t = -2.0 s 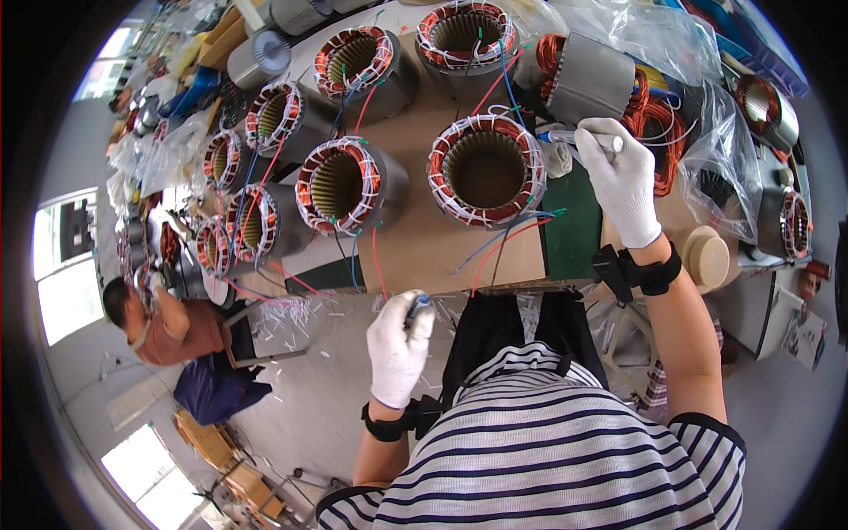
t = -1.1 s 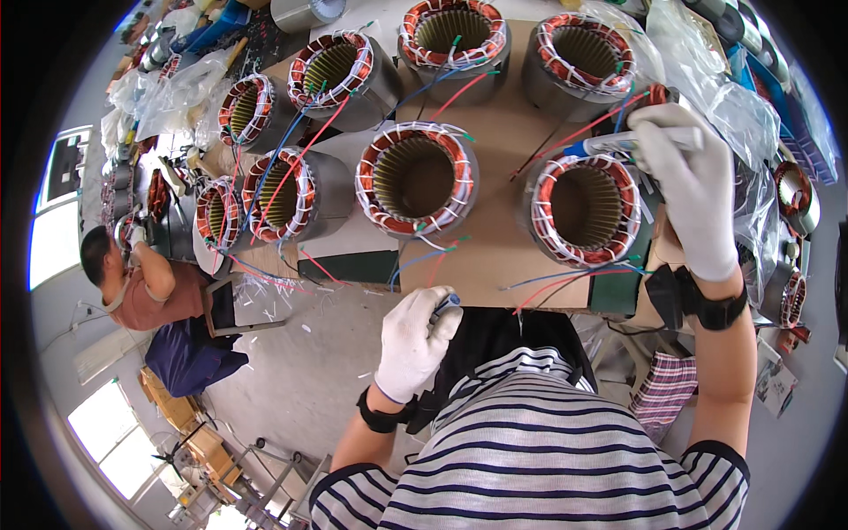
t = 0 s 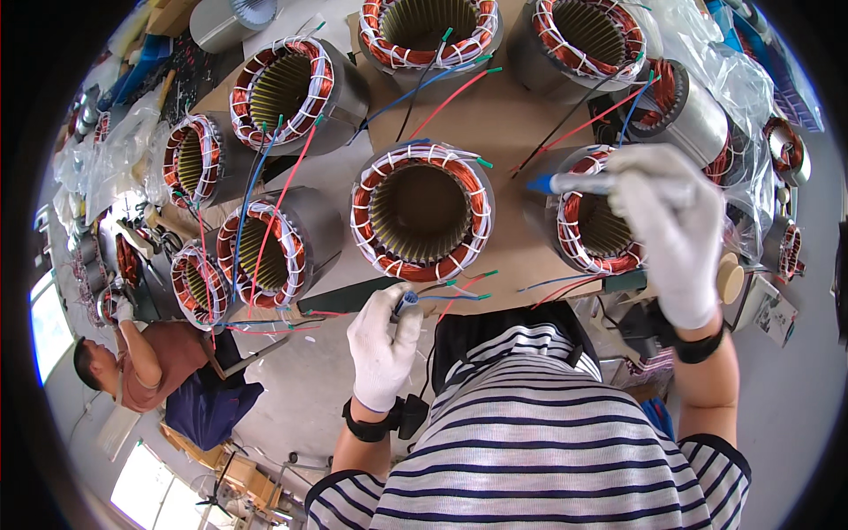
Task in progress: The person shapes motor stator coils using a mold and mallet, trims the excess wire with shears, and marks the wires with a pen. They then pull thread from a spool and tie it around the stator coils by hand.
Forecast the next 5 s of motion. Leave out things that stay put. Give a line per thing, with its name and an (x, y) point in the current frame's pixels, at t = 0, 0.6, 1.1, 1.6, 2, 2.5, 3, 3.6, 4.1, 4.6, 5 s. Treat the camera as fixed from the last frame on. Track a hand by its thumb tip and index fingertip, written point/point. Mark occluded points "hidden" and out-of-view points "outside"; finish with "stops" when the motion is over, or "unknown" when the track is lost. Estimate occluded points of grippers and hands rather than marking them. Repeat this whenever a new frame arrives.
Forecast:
blue and white marker pen: (599, 184) (594, 47) outside outside outside (349, 16) (193, 83) (219, 112) (220, 104) (136, 201) (160, 168)
small blue pen cap: (405, 302) (396, 302) (384, 295) (371, 293) (359, 299) (361, 293) (365, 304) (357, 321) (350, 324) (341, 338) (346, 353)
left hand: (414, 305)/(405, 291) (406, 306)/(398, 292) (392, 297)/(385, 287) (377, 294)/(370, 284) (361, 298)/(359, 291) (364, 296)/(359, 288) (369, 308)/(362, 295) (360, 324)/(356, 316) (352, 326)/(349, 318) (344, 341)/(340, 332) (349, 355)/(342, 348)
right hand: (617, 183)/(610, 171) (606, 40)/(598, 41) outside outside outside (335, 11)/(355, 10) (170, 68)/(193, 58) (195, 112)/(220, 95) (201, 107)/(221, 93) (123, 207)/(130, 193) (144, 181)/(155, 155)

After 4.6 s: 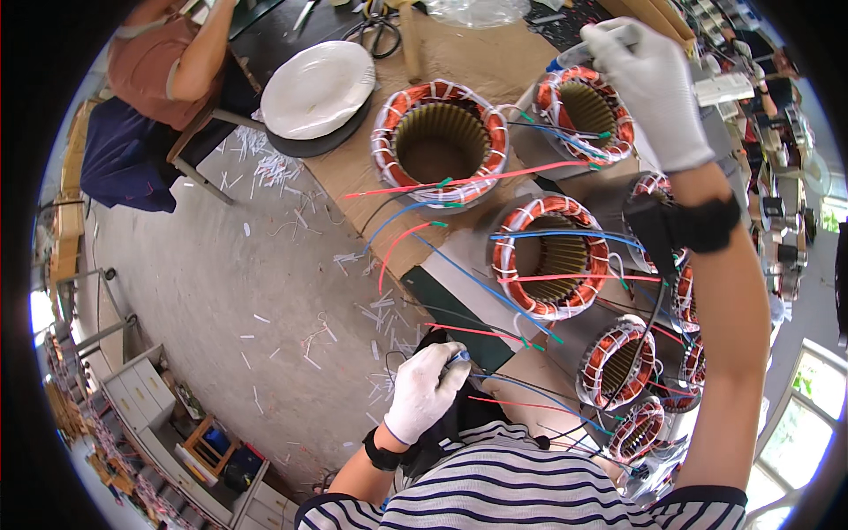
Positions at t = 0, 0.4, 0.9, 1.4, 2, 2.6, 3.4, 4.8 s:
blue and white marker pen: (583, 50) (560, 52) (565, 52) (532, 83) (545, 133) (365, 103) (574, 186) (634, 297)
small blue pen cap: (458, 358) (421, 361) (414, 360) (401, 360) (403, 361) (389, 378) (378, 378) (462, 371)
left hand: (462, 364)/(461, 351) (424, 367)/(419, 352) (418, 365)/(415, 352) (404, 365)/(402, 353) (407, 362)/(404, 353) (394, 383)/(389, 369) (381, 382)/(377, 373) (469, 374)/(465, 360)
right hand: (591, 34)/(587, 38) (551, 30)/(570, 42) (569, 26)/(577, 46) (527, 58)/(539, 77) (540, 109)/(544, 124) (336, 108)/(364, 98) (624, 152)/(612, 156) (634, 293)/(632, 292)

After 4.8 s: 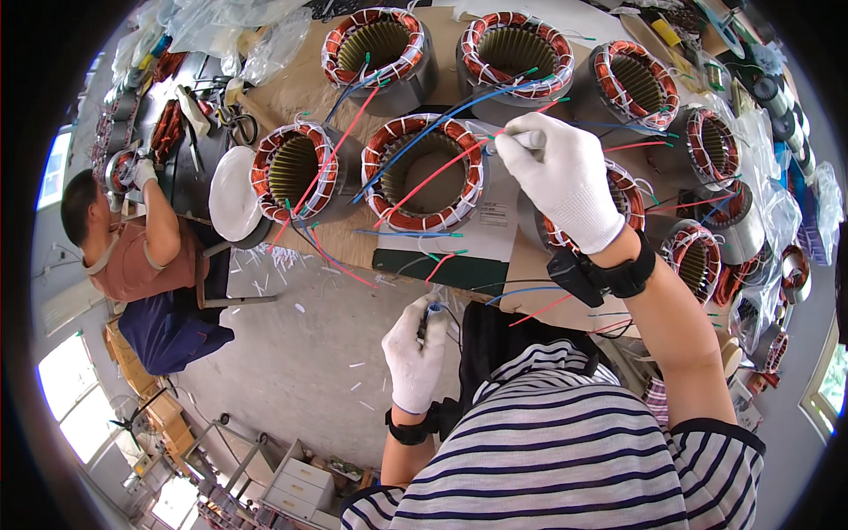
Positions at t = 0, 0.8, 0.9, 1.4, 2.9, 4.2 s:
blue and white marker pen: (511, 142) (673, 146) (698, 150) (706, 337) (757, 403) hidden
small blue pen cap: (432, 310) (509, 280) (519, 284) (625, 305) (764, 390) hidden
left hand: (437, 310)/(432, 300) (511, 286)/(509, 278) (518, 291)/(517, 284) (627, 316)/(628, 289) (742, 393)/(743, 377) (640, 384)/(632, 381)
right hand: (502, 140)/(511, 138) (787, 88)/(757, 40) (768, 161)/(743, 124) (737, 352)/(728, 333) (753, 414)/(748, 406) (674, 420)/(673, 420)

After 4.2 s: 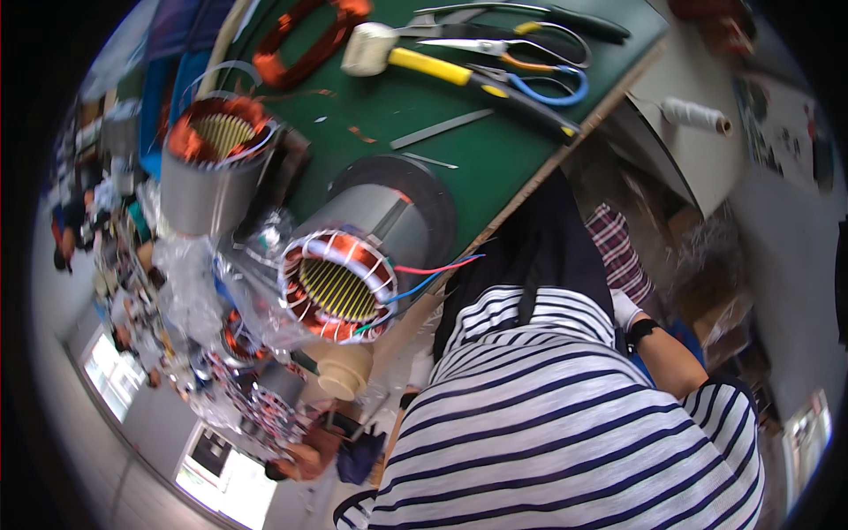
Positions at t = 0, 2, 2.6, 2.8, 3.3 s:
left hand: (436, 354)/(440, 349) (437, 288)/(382, 275) (429, 275)/(375, 270) (422, 301)/(391, 305) (677, 186)/(680, 164)
right hand: (594, 302)/(589, 304) (594, 206)/(592, 195) (611, 238)/(609, 230) (613, 211)/(614, 199) (689, 105)/(705, 96)

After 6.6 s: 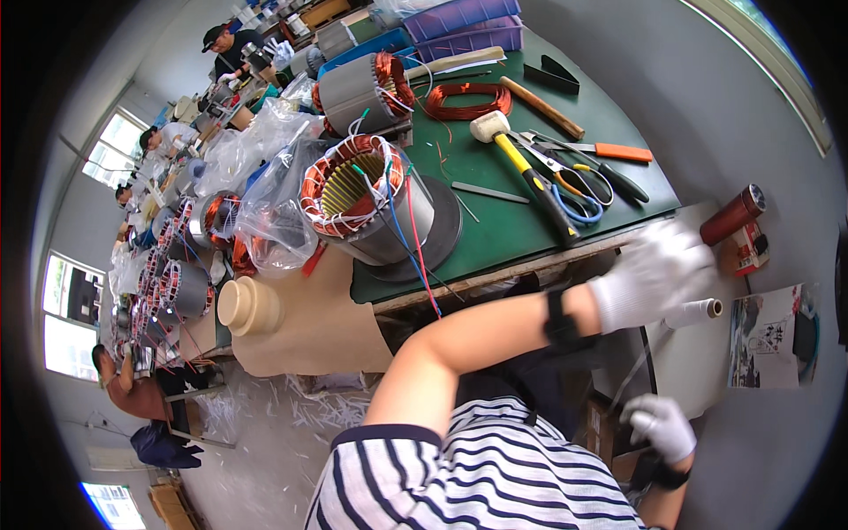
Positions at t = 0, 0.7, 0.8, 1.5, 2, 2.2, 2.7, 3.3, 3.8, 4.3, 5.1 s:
shears with blue and yellow handles: (563, 179) (634, 211) (654, 310) (732, 336) (702, 348) (673, 369) (714, 362) (603, 214) (562, 168) stops
length of white thread: (636, 368) (572, 293) (582, 280) (659, 346) (693, 343) (691, 299) (708, 343) (596, 258) (549, 255) (573, 258) (523, 242)
left hand: (704, 284)/(700, 268) (547, 258)/(549, 256) (553, 243)/(558, 240) (601, 356)/(622, 345) (686, 347)/(684, 340) (688, 299)/(685, 307) (706, 345)/(696, 347) (591, 272)/(591, 266) (533, 237)/(527, 229) (501, 213)/(502, 210) (513, 331)/(522, 325)
right hand: (635, 421)/(628, 421) (612, 213)/(621, 191) (634, 333)/(630, 316) (715, 331)/(720, 312) (688, 358)/(698, 336) (656, 383)/(662, 359) (728, 371)/(691, 350) (608, 229)/(617, 205) (558, 258)/(553, 272) (577, 266)/(566, 271) (527, 247)/(514, 248)

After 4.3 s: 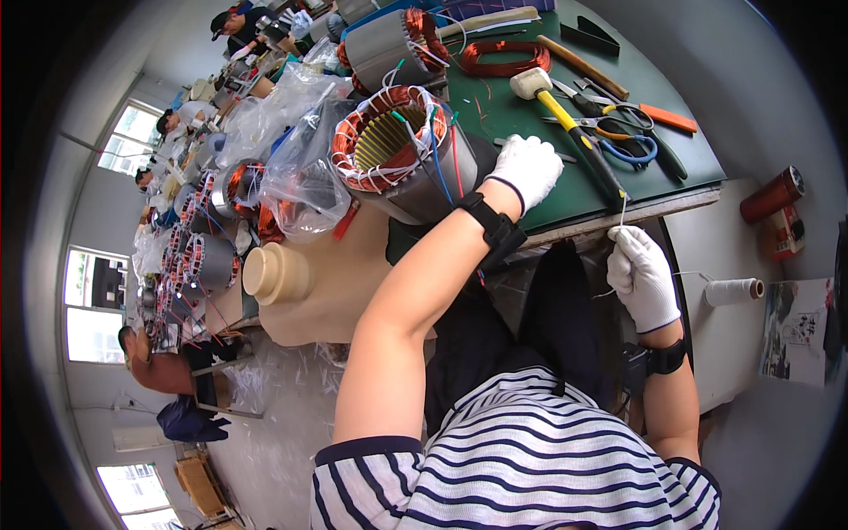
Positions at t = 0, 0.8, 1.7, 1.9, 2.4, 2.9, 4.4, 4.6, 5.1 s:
length of white thread: (621, 223) (572, 203) (525, 275) (525, 276) (529, 255) (532, 235) (560, 305) (528, 319) (482, 334)
thin metal lacing needle: hidden hidden (510, 286) (509, 287) (515, 260) hidden (591, 316) (554, 320) hidden
left hand: (543, 173)/(543, 171) (559, 299)/(569, 292) (517, 296)/(522, 280) (516, 295)/(520, 280) (523, 274)/(517, 258) (457, 221)/(478, 215) (471, 361)/(481, 328) (524, 325)/(531, 291) (416, 333)/(417, 307)
right hand: (626, 231)/(614, 236) (577, 208)/(563, 208) (534, 269)/(525, 265) (533, 272)/(523, 267) (537, 268)/(538, 252) (581, 261)/(581, 227) (583, 309)/(571, 297) (547, 324)/(532, 320) (555, 263)/(539, 253)

